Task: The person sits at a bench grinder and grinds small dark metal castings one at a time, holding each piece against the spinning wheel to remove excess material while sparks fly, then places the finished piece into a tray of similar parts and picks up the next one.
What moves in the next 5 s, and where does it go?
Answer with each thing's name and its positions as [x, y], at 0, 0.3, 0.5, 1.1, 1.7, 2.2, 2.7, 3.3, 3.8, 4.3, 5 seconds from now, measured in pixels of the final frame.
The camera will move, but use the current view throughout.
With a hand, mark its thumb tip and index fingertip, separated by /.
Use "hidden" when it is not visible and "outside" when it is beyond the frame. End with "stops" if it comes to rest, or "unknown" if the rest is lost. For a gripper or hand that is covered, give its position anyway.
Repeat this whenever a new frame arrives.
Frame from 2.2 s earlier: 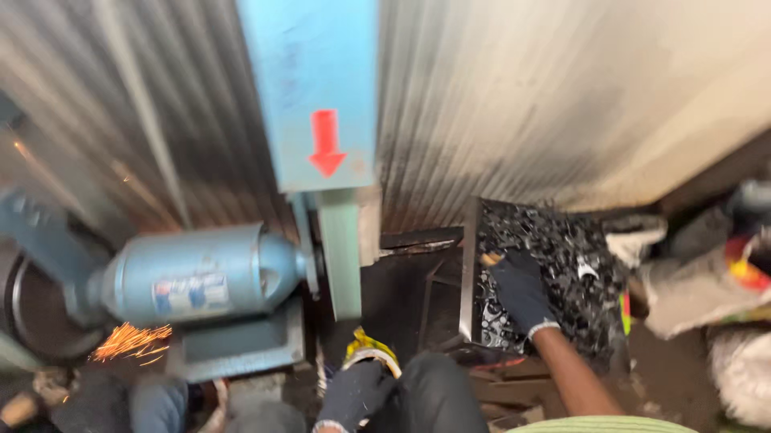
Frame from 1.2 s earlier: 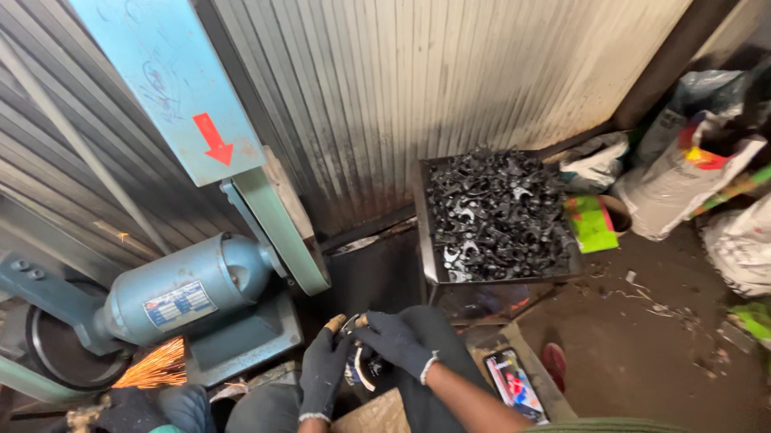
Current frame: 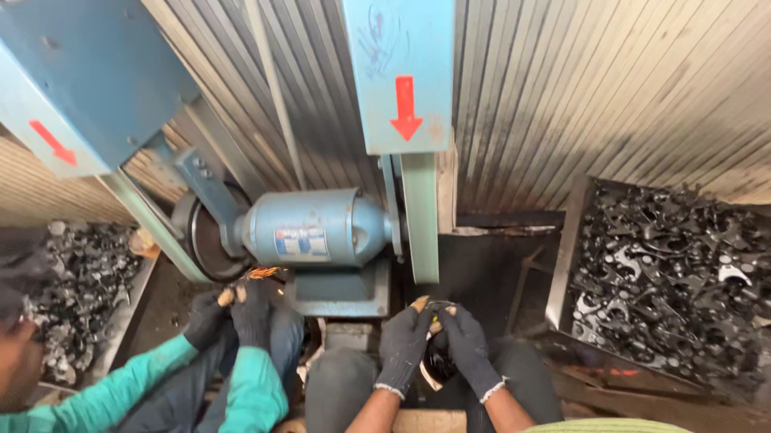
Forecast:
small dark metal fork casting: [436, 307] [434, 294] [463, 299] [445, 294] [433, 296] [448, 300] [426, 293] [434, 309] [442, 293] [442, 309] [429, 296]
left hand: [431, 307]/[425, 297] [431, 293]/[428, 311] [449, 301]/[452, 289] [440, 294]/[440, 288] [426, 298]/[432, 296] [442, 301]/[447, 294] [420, 300]/[424, 300] [433, 309]/[433, 296] [439, 291]/[432, 307] [432, 321]/[434, 303] [426, 303]/[417, 305]
right hand: [445, 305]/[441, 299] [440, 298]/[435, 293] [461, 300]/[458, 293] [450, 296]/[444, 290] [438, 299]/[434, 300] [452, 302]/[453, 300] [433, 295]/[428, 293] [436, 306]/[434, 295] [441, 291]/[436, 293] [443, 306]/[435, 305] [432, 297]/[430, 302]

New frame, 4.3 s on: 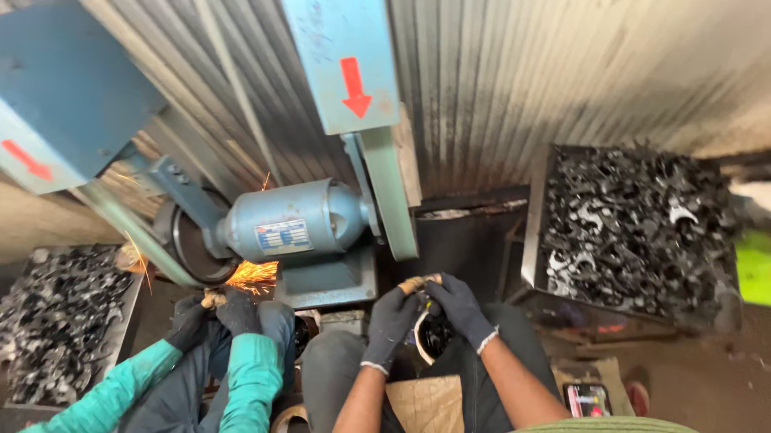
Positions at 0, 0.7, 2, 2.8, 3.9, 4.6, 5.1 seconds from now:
small dark metal fork casting: [424, 284] [411, 273] [422, 297] [412, 274] [421, 294] [421, 281] [425, 259]
left hand: [415, 296]/[417, 280] [409, 280]/[401, 284] [414, 296]/[417, 300] [405, 264]/[415, 273] [418, 288]/[430, 298] [417, 279]/[422, 280] [423, 271]/[433, 271]
right hand: [424, 280]/[417, 281] [413, 274]/[413, 280] [424, 318]/[426, 287] [408, 281]/[408, 287] [416, 305]/[406, 281] [418, 293]/[413, 274] [429, 252]/[427, 242]

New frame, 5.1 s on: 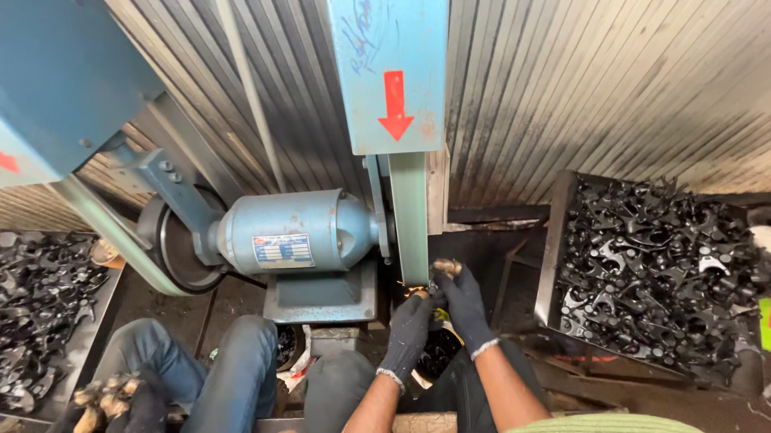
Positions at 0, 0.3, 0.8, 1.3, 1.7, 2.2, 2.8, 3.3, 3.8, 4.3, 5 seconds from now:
small dark metal fork casting: [434, 284] [444, 296] hidden hidden hidden hidden hidden hidden hidden hidden hidden
small dark metal fork casting: hidden hidden hidden [453, 332] [439, 320] [411, 299] [415, 305] [444, 304] [417, 296] [432, 298] [426, 298]
left hand: [431, 297]/[441, 297] [431, 312]/[430, 308] [460, 341]/[457, 336] [451, 339]/[455, 317] [434, 337]/[429, 307] [401, 297]/[400, 302] [412, 303]/[406, 296] [439, 310]/[436, 298] [411, 297]/[415, 296] [427, 293]/[427, 300] [424, 294]/[418, 312]
right hand: [439, 277]/[437, 265] [456, 288]/[453, 271] [576, 262]/[581, 260] [468, 334]/[466, 318] [441, 330]/[432, 322] [409, 301]/[406, 287] [428, 305]/[419, 299] [454, 304]/[454, 289] [418, 304]/[419, 316] [437, 300]/[433, 298] [428, 296]/[428, 298]

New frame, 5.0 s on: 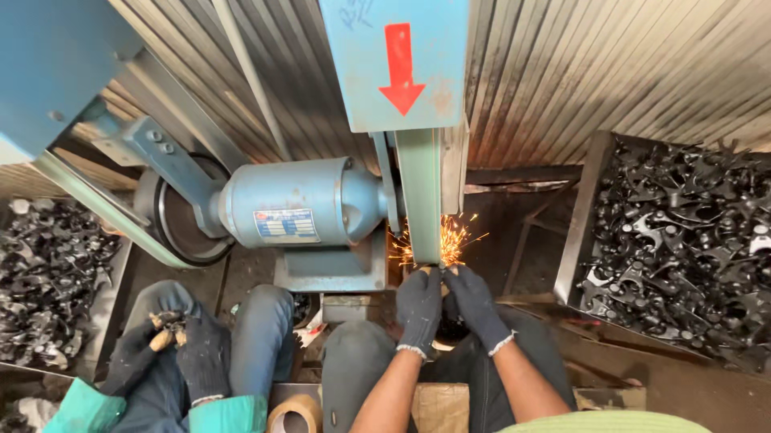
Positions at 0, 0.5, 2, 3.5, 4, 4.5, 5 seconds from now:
left hand: [436, 265]/[429, 282] [433, 288]/[435, 272] [441, 273]/[440, 272] [433, 285]/[437, 283] [432, 272]/[434, 275] [429, 265]/[441, 272] [442, 288]/[449, 285]
right hand: [441, 268]/[440, 268] [441, 278]/[435, 280] [449, 279]/[455, 256] [433, 292]/[427, 263] [429, 291]/[423, 265] [425, 274]/[414, 267] [449, 285]/[445, 268]

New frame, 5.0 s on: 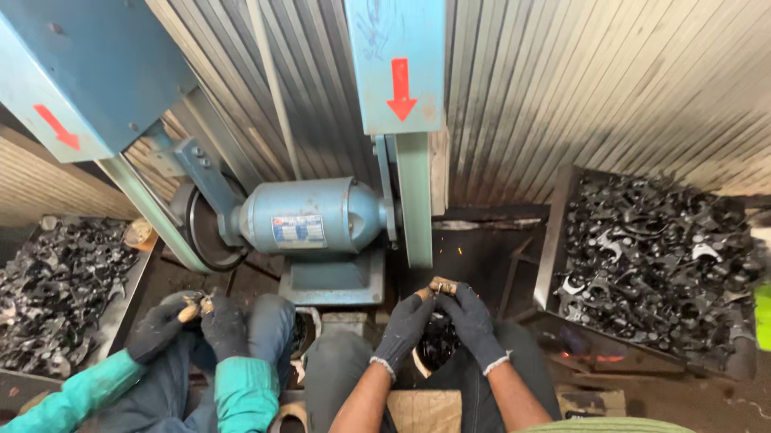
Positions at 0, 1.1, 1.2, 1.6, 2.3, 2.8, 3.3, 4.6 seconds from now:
small dark metal fork casting: hidden hidden hidden [455, 323] [412, 284] [455, 284] [428, 281] [437, 294]
left hand: [433, 295]/[440, 295] [454, 321]/[442, 321] [464, 317]/[462, 310] [453, 330]/[456, 315] [404, 282]/[397, 298] [444, 285]/[446, 276] [426, 282]/[422, 297] [430, 296]/[426, 299]
right hand: [439, 295]/[436, 280] [556, 297]/[570, 296] [559, 295]/[569, 293] [462, 328]/[471, 301] [416, 284]/[412, 290] [458, 283]/[455, 276] [437, 281]/[427, 278] [436, 290]/[438, 290]

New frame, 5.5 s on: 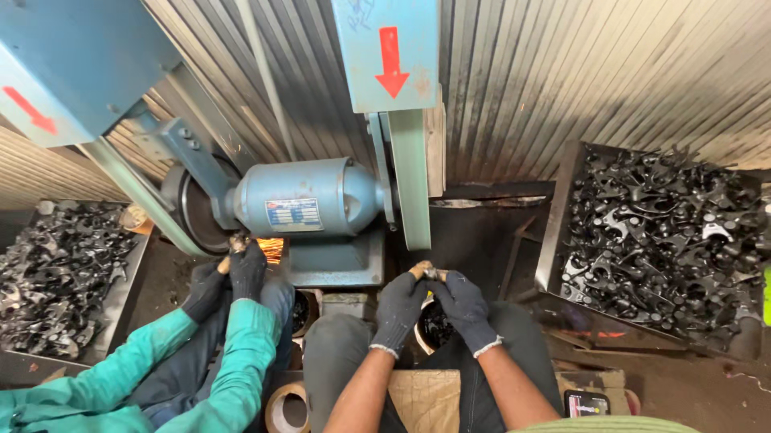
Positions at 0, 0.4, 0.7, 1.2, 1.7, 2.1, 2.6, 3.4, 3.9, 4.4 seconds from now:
small dark metal fork casting: [432, 274] [422, 278] [422, 276] [422, 264] [438, 262] [431, 276] [432, 283] [430, 277] [426, 271] [423, 262]
left hand: [426, 280]/[426, 260] [411, 273]/[404, 266] [418, 279]/[414, 286] [421, 270]/[413, 278] [438, 261]/[433, 280] [429, 278]/[429, 274] [427, 280]/[438, 280] [425, 275]/[427, 272] [420, 266]/[421, 275] [421, 263]/[431, 268]
right hand: [430, 275]/[433, 265] [429, 281]/[430, 280] [427, 275]/[431, 282] [427, 260]/[427, 262] [444, 253]/[440, 253] [427, 290]/[434, 268] [426, 301]/[416, 275] [425, 281]/[418, 258] [420, 283]/[415, 258] [422, 268]/[413, 262]

